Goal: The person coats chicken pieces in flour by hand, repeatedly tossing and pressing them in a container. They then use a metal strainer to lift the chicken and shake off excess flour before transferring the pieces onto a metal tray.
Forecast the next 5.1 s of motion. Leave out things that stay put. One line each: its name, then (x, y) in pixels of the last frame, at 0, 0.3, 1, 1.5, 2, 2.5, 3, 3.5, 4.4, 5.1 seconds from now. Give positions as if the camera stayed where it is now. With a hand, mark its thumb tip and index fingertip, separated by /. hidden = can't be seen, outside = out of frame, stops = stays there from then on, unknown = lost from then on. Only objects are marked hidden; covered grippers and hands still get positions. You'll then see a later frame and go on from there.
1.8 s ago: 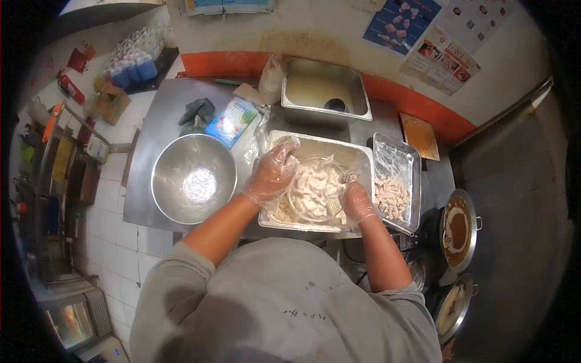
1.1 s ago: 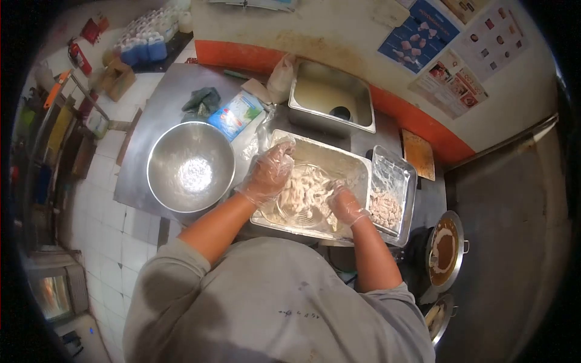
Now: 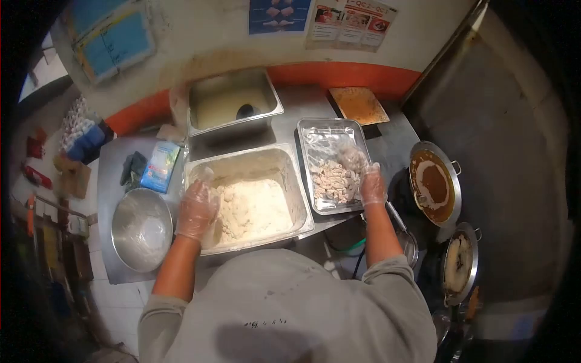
round wire strainer with handle: (346, 163) (345, 172) (274, 186) (272, 182) (251, 194) (262, 172) (261, 172) (259, 174) (246, 209) (245, 211)
batch of floured chicken pieces: (234, 213) (234, 213) (243, 223) (242, 217) (257, 189) (266, 170) (268, 170) (266, 172) (243, 204) (240, 210)
left hand: (212, 197)/(209, 176) (224, 201)/(218, 184) (250, 237)/(242, 220) (239, 227)/(240, 206) (208, 182)/(204, 173) (265, 229)/(264, 223) (232, 217)/(223, 207) (227, 237)/(236, 232) (211, 193)/(209, 180) (203, 187)/(202, 174)
right hand: (367, 172)/(368, 167) (369, 184)/(370, 177) (300, 206)/(293, 194) (293, 193)/(289, 186) (282, 194)/(283, 187) (290, 184)/(293, 174) (291, 184)/(290, 171) (288, 183)/(290, 174) (271, 199)/(272, 191) (265, 200)/(261, 191)

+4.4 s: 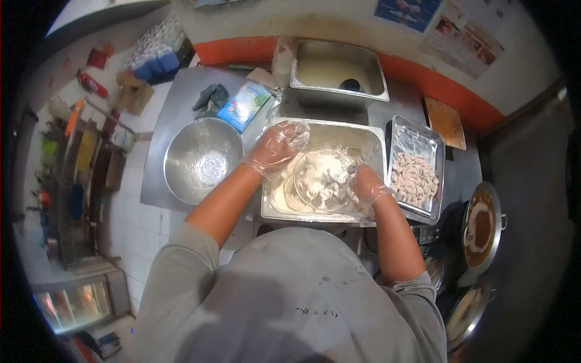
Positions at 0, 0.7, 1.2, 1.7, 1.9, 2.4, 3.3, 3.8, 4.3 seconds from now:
round wire strainer with handle: (325, 179) (322, 180) (325, 175) (329, 177) (388, 144) (422, 170) (371, 160) (370, 159) (363, 161)
batch of floured chicken pieces: (325, 173) (319, 177) (324, 173) (324, 177) (382, 146) (421, 168) (416, 165) stops
left hand: (304, 150)/(307, 136) (296, 141)/(300, 128) (297, 143)/(299, 129) (297, 143)/(300, 129) (298, 139)/(302, 129) (300, 141)/(303, 131) (328, 181)/(321, 175) (345, 184)/(343, 171) (322, 173)/(322, 172)
right hand: (354, 178)/(357, 171) (348, 177)/(347, 167) (350, 179)/(348, 170) (358, 178)/(356, 169) (414, 166)/(410, 154) (440, 176)/(442, 178) (384, 198)/(387, 186) (384, 197)/(388, 185) (386, 192)/(390, 183)

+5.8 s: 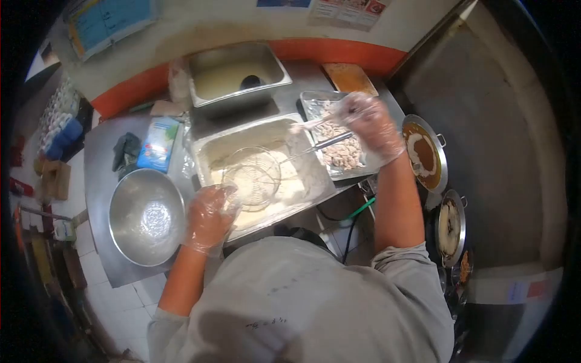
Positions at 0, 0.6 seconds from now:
batch of floured chicken pieces: (336, 136) (355, 125)
left hand: (236, 206)/(234, 190) (296, 210)/(288, 182)
right hand: (337, 116)/(340, 114) (351, 155)/(352, 128)

